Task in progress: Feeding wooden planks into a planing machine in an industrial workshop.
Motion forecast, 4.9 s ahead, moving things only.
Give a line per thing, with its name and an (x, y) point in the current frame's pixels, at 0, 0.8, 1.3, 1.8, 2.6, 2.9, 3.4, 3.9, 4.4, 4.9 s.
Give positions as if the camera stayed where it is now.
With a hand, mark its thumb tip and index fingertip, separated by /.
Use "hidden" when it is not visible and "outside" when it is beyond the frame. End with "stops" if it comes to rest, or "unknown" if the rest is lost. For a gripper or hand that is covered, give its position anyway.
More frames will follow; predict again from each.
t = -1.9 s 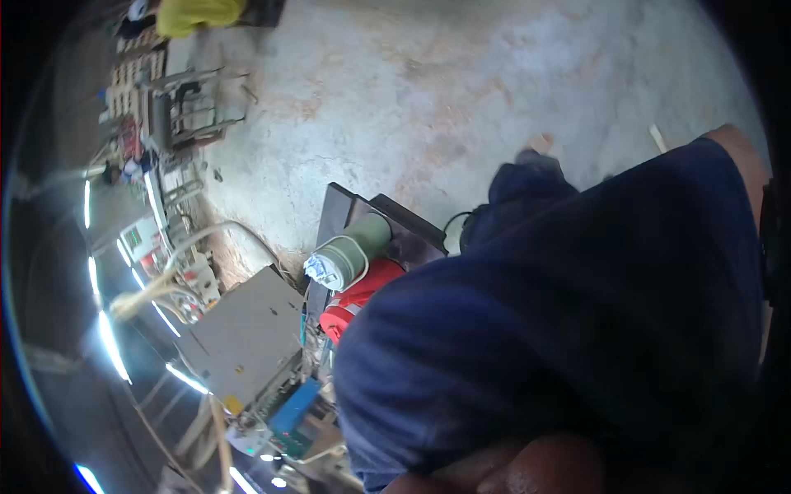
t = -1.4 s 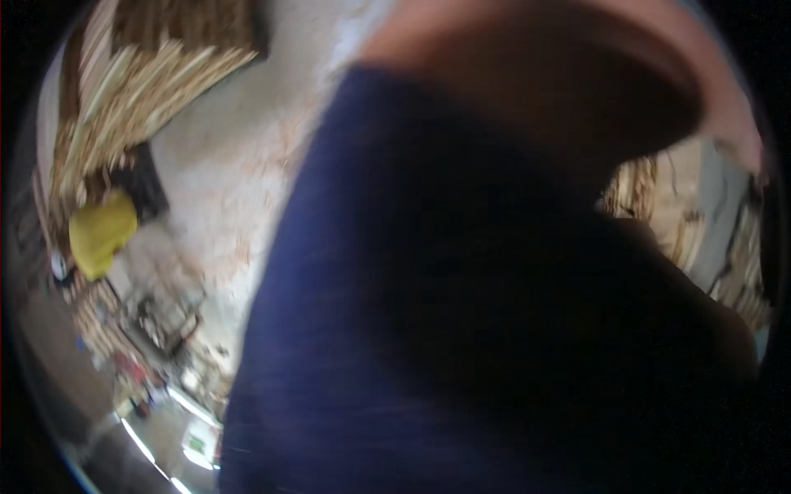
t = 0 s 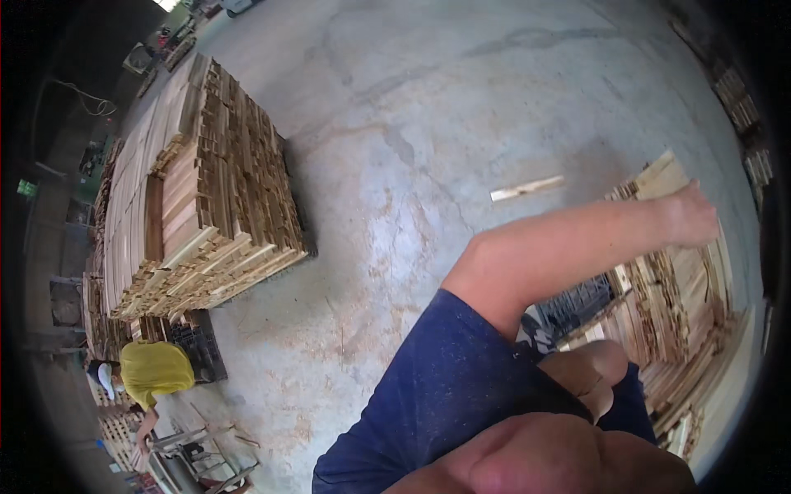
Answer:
bundle of curved wooden planks: hidden hidden (605, 237) (605, 237) (605, 237) (605, 237) (605, 237) (605, 237) (610, 230) (623, 247)
left hand: (683, 228)/(683, 227) (582, 186)/(588, 178) (614, 238)/(615, 224) (716, 235)/(709, 222) (706, 175)/(705, 180) (590, 187)/(582, 191) (572, 203)/(555, 206) (573, 207)/(563, 212) (574, 210)/(562, 216) (567, 192)/(554, 205)
right hand: (520, 405)/(481, 387) (627, 265)/(635, 251) (659, 308)/(665, 298) (714, 330)/(721, 319) (715, 299)/(722, 295) (591, 273)/(591, 276) (552, 222)/(549, 226) (573, 224)/(566, 231) (585, 222)/(576, 237) (588, 244)/(582, 247)

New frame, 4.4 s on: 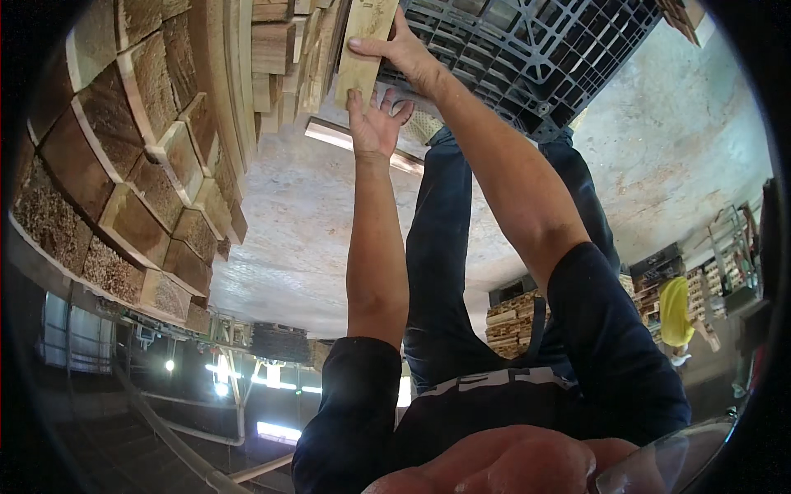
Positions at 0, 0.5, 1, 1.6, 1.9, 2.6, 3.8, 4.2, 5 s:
bundle of curved wooden planks: (365, 37) (619, 45) (692, 379) hidden hidden hidden hidden hidden hidden
left hand: (348, 92)/(369, 76) (395, 232)/(430, 194) (454, 301)/(467, 257) unknown
right hand: (353, 51)/(383, 11) (520, 107)/(495, 63) (644, 198)/(593, 173) (716, 395)/(719, 369) unknown

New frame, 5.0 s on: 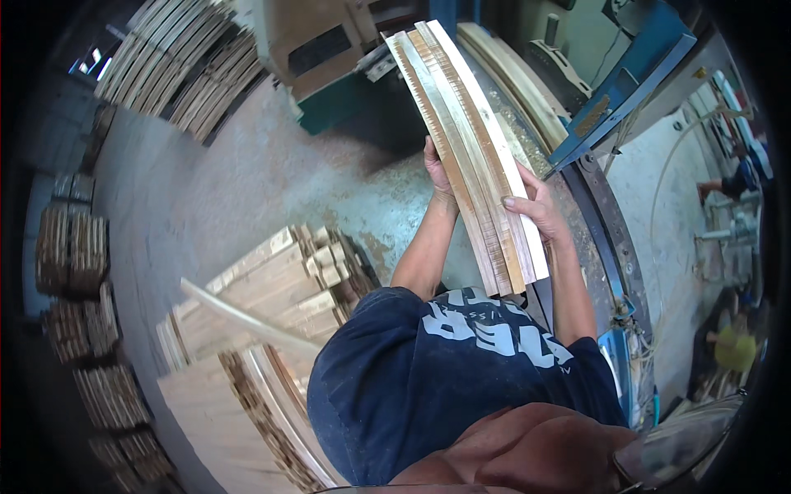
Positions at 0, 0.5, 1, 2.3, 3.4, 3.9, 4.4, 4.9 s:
bundle of curved wooden planks: (472, 151) (477, 77) (519, 22) (540, 6) outside (545, 32) (531, 60) (525, 85)
left hand: (423, 139)/(461, 120) (433, 61)/(468, 49) outside outside outside outside (532, 34)/(493, 43) (514, 60)/(505, 83)
right hand: (508, 203)/(506, 159) (505, 132)/(511, 99) (616, 117)/(585, 98) (534, 175)/(583, 156) (608, 92)/(614, 78) (521, 201)/(534, 186) (502, 206)/(511, 192) (503, 244)/(512, 230)

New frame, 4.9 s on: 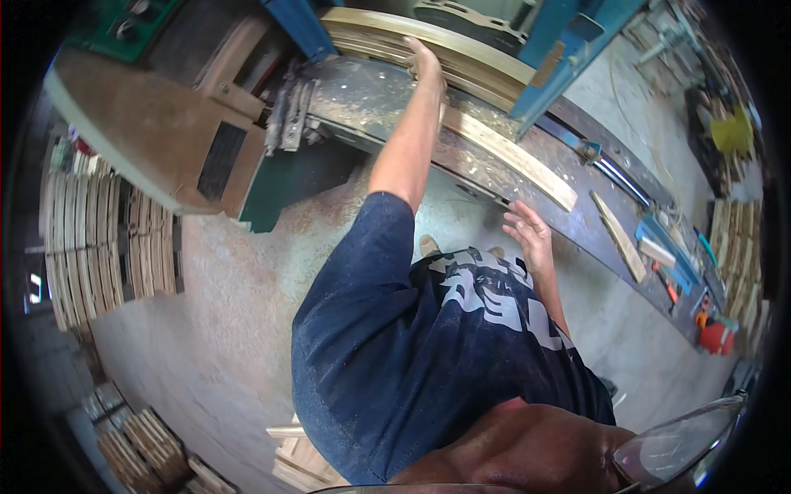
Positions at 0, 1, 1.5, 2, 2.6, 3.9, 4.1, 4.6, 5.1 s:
bundle of curved wooden planks: hidden hidden (569, 372) (569, 372) (569, 372) (576, 369) (580, 375) (614, 383) (619, 431)
left hand: (410, 36)/(410, 60) (591, 318)/(586, 316) (600, 355)/(595, 350) (623, 376)/(618, 362) (627, 377)/(622, 379) (631, 383)/(626, 385) (630, 382)/(625, 384) (621, 391)/(617, 389) (615, 445)/(610, 428)
right hand: (521, 223)/(519, 203) (614, 315)/(614, 309) (605, 383)/(604, 377) (610, 408)/(609, 403) (588, 390)/(586, 382) (580, 373)/(575, 370) (585, 377)/(579, 373) (626, 378)/(621, 376) (644, 423)/(633, 420)

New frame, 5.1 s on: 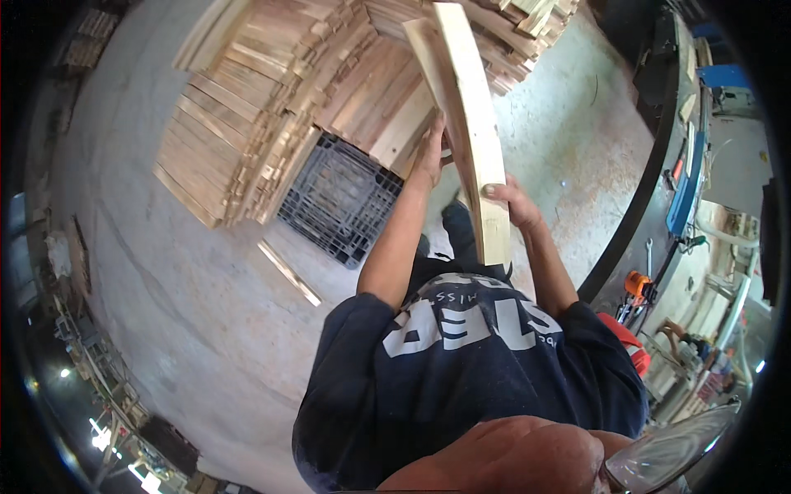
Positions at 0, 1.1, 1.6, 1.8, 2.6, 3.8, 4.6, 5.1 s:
bundle of curved wooden planks: (467, 123) (634, 90) (672, 71) (676, 55) (683, 18) hidden (707, 48) (707, 48)
left hand: (435, 112)/(453, 121) (613, 33)/(642, 53) (659, 33)/(679, 61) (662, 23)/(681, 50) (672, 5)/(690, 25) unknown
right hand: (492, 184)/(474, 169) (650, 145)/(642, 113) (683, 107)/(675, 98) (688, 84)/(682, 82) (694, 33)/(691, 38) (705, 62)/(701, 73) (689, 55)/(683, 62) (667, 38)/(662, 38)

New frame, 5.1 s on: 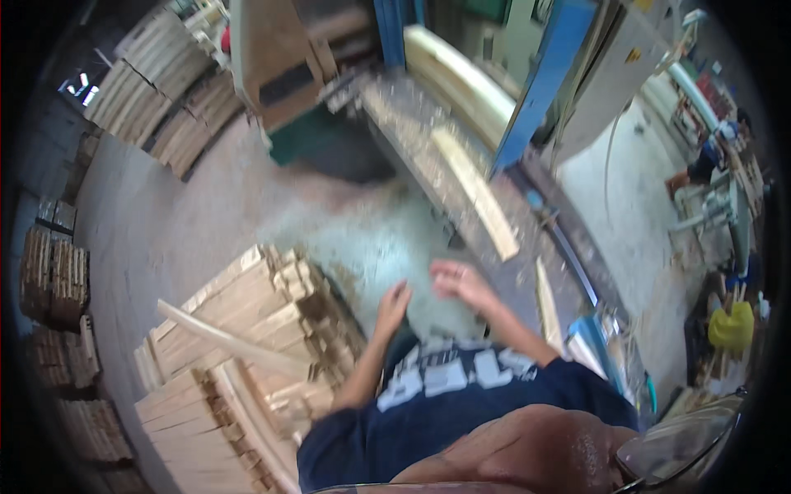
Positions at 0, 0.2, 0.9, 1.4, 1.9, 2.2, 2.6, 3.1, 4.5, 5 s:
left hand: (413, 290)/(408, 281) (409, 343)/(406, 333) outside outside outside outside outside outside outside outside
right hand: (442, 278)/(436, 268) (427, 312)/(419, 303) (433, 492)/(426, 487) outside outside outside outside (477, 491)/(477, 485) (446, 487)/(445, 475) (448, 492)/(449, 480)

